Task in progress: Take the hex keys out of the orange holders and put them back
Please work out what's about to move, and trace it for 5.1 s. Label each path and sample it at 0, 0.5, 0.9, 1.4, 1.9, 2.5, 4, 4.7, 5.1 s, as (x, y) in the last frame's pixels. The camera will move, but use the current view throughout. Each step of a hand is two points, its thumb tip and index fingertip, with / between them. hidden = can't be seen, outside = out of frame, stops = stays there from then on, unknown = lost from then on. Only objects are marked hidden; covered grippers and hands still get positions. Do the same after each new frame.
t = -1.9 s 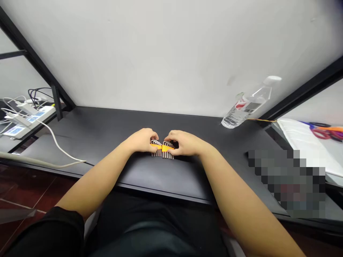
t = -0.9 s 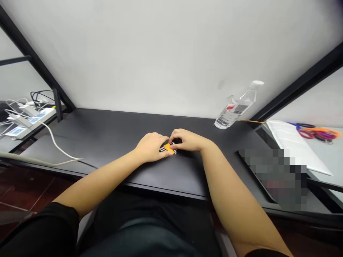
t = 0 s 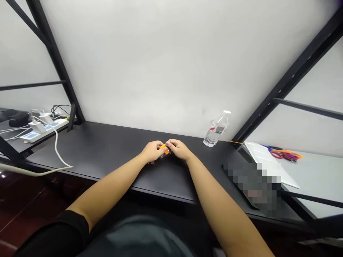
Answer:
orange hex key holder: (165, 150) (160, 147) (154, 140) (157, 142) (157, 142) (151, 140) (139, 146) (138, 143) (138, 143)
orange hex key holder: (149, 158) (149, 158) (149, 158) (149, 158) (149, 158) (149, 158) (149, 158) (148, 153) (151, 148)
bunch of silver hex keys: (164, 153) (168, 142) (162, 153) (163, 154) (163, 154) (164, 155) stops
bunch of silver hex keys: (152, 163) (152, 163) (152, 163) (152, 163) (152, 163) (152, 163) (152, 163) (149, 159) (150, 152)
left hand: (166, 148)/(165, 150) (162, 144)/(160, 146) (156, 138)/(155, 139) (159, 140)/(158, 141) (160, 140)/(158, 142) (153, 138)/(152, 140) (141, 143)/(139, 140) (153, 159)/(144, 156) (155, 149)/(153, 151)
right hand: (166, 143)/(167, 149) (174, 134)/(174, 144) (163, 146)/(167, 153) (161, 141)/(163, 146) (166, 138)/(166, 143) (167, 152)/(172, 157) (169, 153)/(162, 152) (149, 149)/(149, 151) (152, 142)/(155, 149)

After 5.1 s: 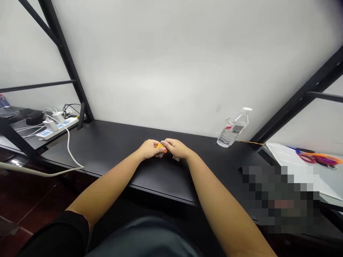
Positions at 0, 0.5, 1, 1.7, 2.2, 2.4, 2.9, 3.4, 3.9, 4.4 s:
orange hex key holder: (161, 148) (161, 149) (157, 142) (157, 142) (157, 142) (156, 140) (155, 140) (156, 149) (155, 163) (155, 163)
bunch of silver hex keys: (161, 151) (162, 143) (158, 151) (159, 151) (159, 151) (162, 152) stops
left hand: (166, 149)/(163, 150) (165, 149)/(163, 152) (161, 142)/(160, 145) (163, 143)/(160, 145) (161, 142)/(160, 145) (159, 139)/(158, 142) (158, 139)/(157, 142) (160, 149)/(157, 153) (157, 156)/(146, 158) (147, 159)/(149, 151)
right hand: (162, 142)/(166, 148) (169, 134)/(170, 141) (161, 144)/(164, 147) (162, 141)/(163, 147) (169, 138)/(170, 145) (165, 147)/(168, 153) (172, 152)/(166, 147) (166, 150)/(159, 146) (168, 145)/(160, 141) (156, 183)/(155, 164)

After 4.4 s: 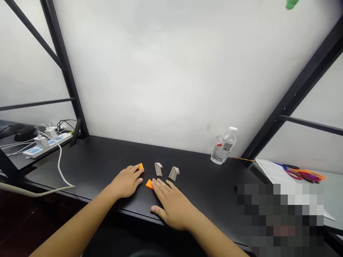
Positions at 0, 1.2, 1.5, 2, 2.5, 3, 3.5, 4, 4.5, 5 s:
orange hex key holder: (150, 184) (153, 186) (155, 183) (155, 177) (155, 168) (155, 163) stops
left hand: (142, 179)/(145, 169) (155, 186)/(156, 177) (158, 192)/(155, 183) (159, 184)/(158, 178) (161, 174)/(161, 170) (161, 167)/(161, 164) (161, 167)/(161, 164) (162, 165)/(160, 164) stops
right hand: (151, 208)/(150, 185) (177, 178)/(177, 175) (176, 177)/(177, 176) (176, 173)/(177, 172) (174, 161)/(175, 162) (167, 160)/(168, 159) (165, 162)/(166, 160) (164, 164)/(162, 161) (177, 169)/(178, 170) (177, 161)/(174, 159)

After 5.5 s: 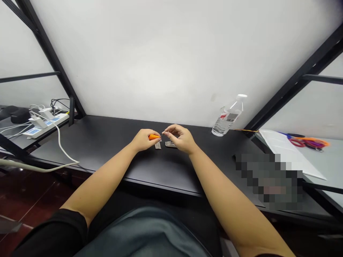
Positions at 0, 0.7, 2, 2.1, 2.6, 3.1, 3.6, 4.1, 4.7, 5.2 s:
right hand: (165, 133)/(165, 132) (164, 134)/(164, 133) (162, 138)/(159, 135) (163, 138)/(159, 136) (166, 140)/(165, 139) (177, 152)/(179, 150) (171, 139)/(172, 141) (166, 136)/(164, 136) (166, 137)/(162, 138) (166, 134)/(165, 136)

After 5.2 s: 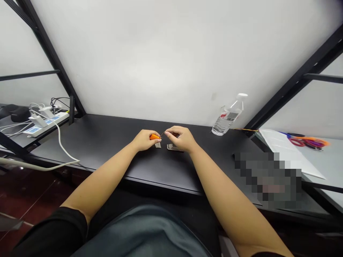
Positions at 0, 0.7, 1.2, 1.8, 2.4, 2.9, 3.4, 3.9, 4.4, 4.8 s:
right hand: (166, 133)/(165, 135) (170, 150)/(172, 145) (178, 152)/(180, 147) (175, 138)/(176, 139) (168, 134)/(166, 134) (164, 137)/(160, 137) (173, 157)/(176, 153) (175, 129)/(176, 130) (167, 134)/(169, 134) (167, 139)/(162, 134)

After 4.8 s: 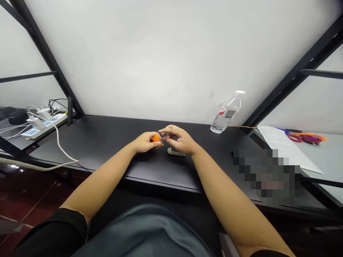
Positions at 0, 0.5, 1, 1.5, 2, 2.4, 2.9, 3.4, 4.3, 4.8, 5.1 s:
silver hex key: hidden hidden hidden hidden (175, 154) (170, 135) (167, 133) (164, 132) (162, 137) (161, 135) (161, 133)
silver hex key: hidden hidden hidden hidden hidden (177, 155) (177, 155) (177, 155) (172, 154) (165, 130) (166, 121)
right hand: (165, 138)/(160, 133) (162, 139)/(163, 141) (164, 138)/(164, 140) (172, 157)/(177, 153) (175, 159)/(178, 157) (173, 132)/(172, 132) (169, 131)/(167, 132) (164, 136)/(164, 134) (172, 158)/(174, 157) (166, 128)/(168, 128) (170, 116)/(171, 120)

